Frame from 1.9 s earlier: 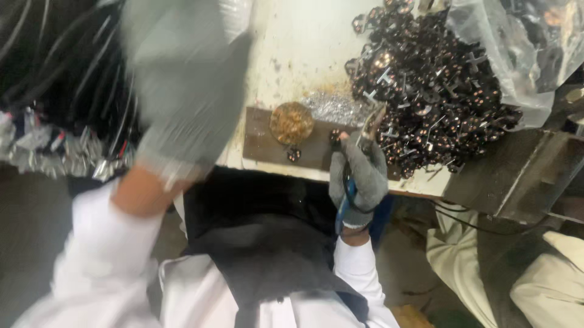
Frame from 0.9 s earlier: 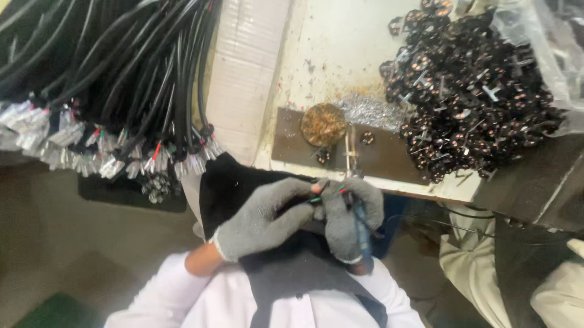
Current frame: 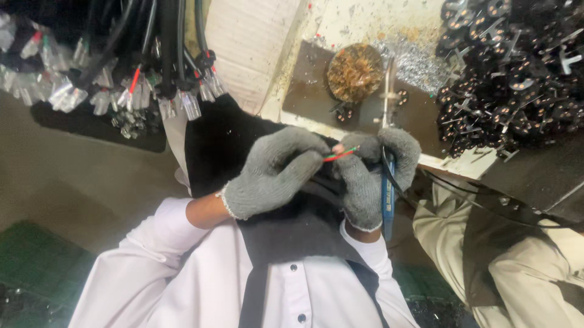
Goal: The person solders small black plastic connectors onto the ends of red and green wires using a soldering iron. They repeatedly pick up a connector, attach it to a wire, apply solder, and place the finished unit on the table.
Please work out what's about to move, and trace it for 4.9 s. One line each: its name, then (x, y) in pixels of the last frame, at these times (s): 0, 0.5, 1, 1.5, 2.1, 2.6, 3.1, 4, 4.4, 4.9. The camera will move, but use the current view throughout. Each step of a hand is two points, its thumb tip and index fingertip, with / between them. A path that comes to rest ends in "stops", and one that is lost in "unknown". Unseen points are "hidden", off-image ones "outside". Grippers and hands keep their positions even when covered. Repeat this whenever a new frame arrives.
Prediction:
blue-handled soldering iron: (388, 150) (398, 152) (397, 144) (396, 149) (390, 166) (388, 154) (387, 186) (386, 182) stops
black cable with red and green wires: (330, 157) (330, 152) (336, 156) (337, 156) (326, 142) (318, 136) (324, 141) (321, 139) (323, 136) (325, 137)
left hand: (317, 155)/(325, 149) (322, 156)/(319, 166) (325, 156)/(329, 149) (336, 154)/(330, 143) (330, 134)/(323, 119) (317, 130)/(311, 119) (325, 143)/(318, 131) (329, 143)/(317, 134) (331, 143)/(319, 135) (332, 147)/(320, 137)
right hand: (345, 151)/(386, 133) (350, 151)/(368, 143) (349, 143)/(393, 131) (346, 149)/(351, 137) (347, 154)/(394, 153) (366, 145)/(377, 131) (379, 182)/(380, 166) (365, 177)/(376, 161) (385, 175)/(383, 160) (373, 173)/(381, 162)

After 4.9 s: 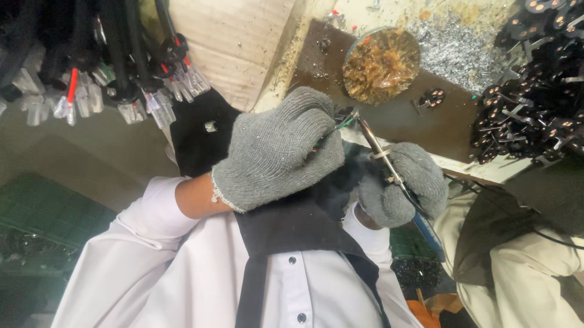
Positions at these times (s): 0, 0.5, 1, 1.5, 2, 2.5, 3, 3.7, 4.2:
blue-handled soldering iron: (400, 182) (383, 186) (388, 185) (476, 191) (450, 177) (456, 173) (439, 156) (414, 160) (441, 163)
black cable with red and green wires: (334, 130) (335, 126) (333, 129) (339, 122) (340, 120) (332, 117) (335, 120) (339, 115) (332, 125)
left hand: (342, 143)/(328, 131) (340, 137)/(326, 129) (340, 139)/(330, 128) (342, 134)/(329, 126) (339, 127)/(324, 125) (336, 120)/(323, 117) (336, 130)/(322, 124) (337, 126)/(320, 125) (331, 130)/(316, 126)
right hand: (387, 174)/(397, 157) (374, 173)/(383, 152) (381, 165)/(388, 155) (449, 185)/(452, 163) (451, 165)/(461, 149) (477, 175)/(471, 148) (435, 155)/(445, 126) (423, 160)/(421, 126) (447, 154)/(456, 128)

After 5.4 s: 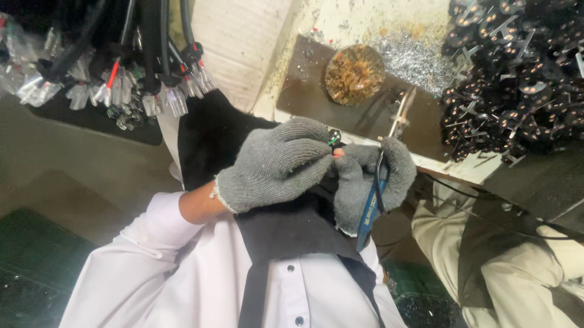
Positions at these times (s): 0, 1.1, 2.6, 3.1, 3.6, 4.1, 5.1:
blue-handled soldering iron: (383, 169) (401, 157) (375, 149) (392, 185) (368, 186) (375, 186) (380, 186)
black cable with red and green wires: (329, 147) (312, 125) (317, 115) (319, 116) (318, 123) stops
small round black connector: (335, 138) (322, 123) (322, 109) (321, 108) (319, 113) stops
left hand: (328, 163)/(326, 152) (316, 126)/(306, 124) (320, 128)/(310, 117) (322, 133)/(314, 116) (322, 134)/(310, 125) (323, 138)/(313, 126) (324, 140)/(314, 129)
right hand: (340, 158)/(391, 146) (395, 148)/(416, 129) (335, 123)/(342, 122) (378, 171)/(385, 158) (351, 171)/(355, 158) (361, 171)/(363, 157) (369, 178)/(370, 166)

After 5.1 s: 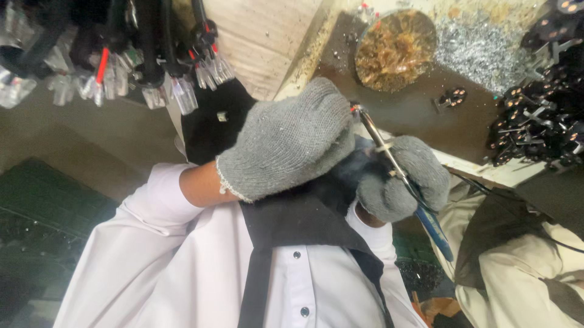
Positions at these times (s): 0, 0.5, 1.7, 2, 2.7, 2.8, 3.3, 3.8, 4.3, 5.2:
blue-handled soldering iron: (404, 180) (403, 180) (472, 148) (405, 142) (554, 117) (486, 138) (518, 155) (474, 136) (432, 139) (435, 117)
black cable with red and green wires: (350, 110) (346, 112) (351, 104) (334, 95) (332, 98) (334, 99) (332, 99) (337, 98) (335, 95) (314, 251)
small round black connector: (354, 108) (352, 107) (358, 101) (340, 94) (340, 97) (341, 97) (339, 98) (342, 96) (342, 95) (423, 236)
small round black connector: (454, 96) (454, 96) (460, 96) (391, 92) (381, 109) stops
small round black connector: hidden hidden hidden hidden (514, 70) (453, 98) (468, 94) (432, 96) (413, 107) (429, 86)
left hand: (351, 130)/(340, 117) (347, 121)/(333, 114) (347, 116)/(345, 102) (330, 109)/(327, 94) (330, 110)/(325, 94) (330, 111)/(326, 94) (329, 111)/(326, 95) (332, 110)/(330, 93) (332, 108)/(329, 91) (228, 216)/(248, 195)
right hand: (394, 172)/(395, 157) (377, 171)/(384, 151) (437, 120)/(461, 117) (387, 118)/(397, 104) (507, 80)/(531, 75) (465, 109)/(490, 109) (466, 102)/(522, 111) (451, 104)/(480, 103) (401, 108)/(423, 100) (408, 101)/(427, 91)

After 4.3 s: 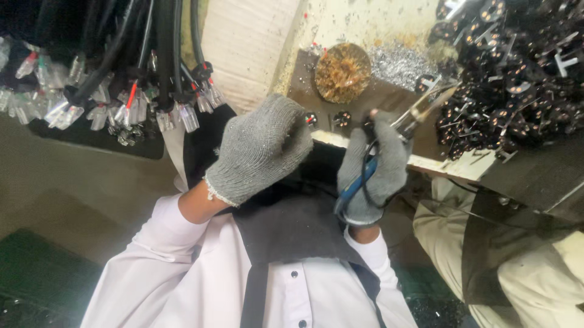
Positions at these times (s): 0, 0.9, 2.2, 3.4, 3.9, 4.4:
blue-handled soldering iron: (391, 146) (387, 127) (363, 162) (390, 146) (381, 152) (385, 155)
black cable with red and green wires: (306, 119) (307, 256) hidden hidden hidden hidden
small round black connector: (311, 118) (401, 229) hidden hidden hidden hidden
small round black connector: (370, 122) (375, 102) (388, 105) stops
left hand: (306, 130)/(300, 116) (226, 229)/(243, 208) (318, 168)/(321, 154) (330, 160)/(327, 158) (328, 161)/(322, 153) (325, 157)/(320, 143)
right hand: (362, 126)/(376, 116) (364, 118)/(374, 107) (343, 152)/(359, 148) (347, 159)/(370, 140) (339, 153)/(340, 143) (343, 155)/(391, 143)

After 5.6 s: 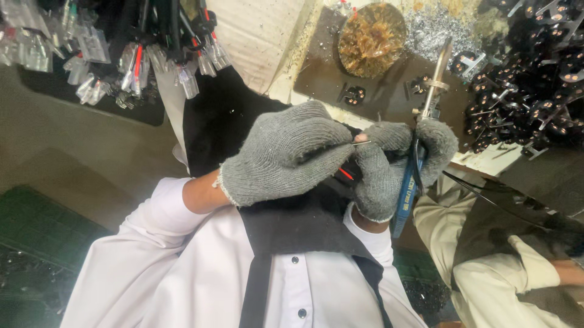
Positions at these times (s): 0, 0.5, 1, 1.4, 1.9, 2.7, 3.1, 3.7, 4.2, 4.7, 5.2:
blue-handled soldering iron: (422, 138) (430, 142) (394, 129) (409, 158) (385, 170) (397, 169) (404, 165) (384, 168) (383, 174) (411, 156) (461, 154)
black cable with red and green wires: (349, 153) (332, 102) (321, 113) (320, 112) (326, 110) (333, 107) (335, 107) (337, 107) (337, 106) stops
small round black connector: (354, 95) (354, 95) (351, 98) (341, 96) stops
left hand: (348, 152)/(347, 137) (339, 105)/(330, 94) (326, 105)/(319, 91) (333, 113)/(323, 102) (335, 115)/(327, 104) (334, 115)/(324, 105) (337, 115)/(325, 107) (340, 114)/(326, 105) (339, 116)/(326, 106) (338, 107)/(325, 101) (338, 105)/(323, 104)
right hand: (357, 140)/(420, 131) (383, 121)/(431, 128) (350, 114)/(365, 110) (400, 155)/(411, 139) (381, 161)/(386, 149) (381, 158)/(385, 142) (399, 170)/(401, 149) (375, 154)/(379, 140) (391, 145)/(387, 133) (410, 157)/(405, 134) (461, 146)/(470, 123)

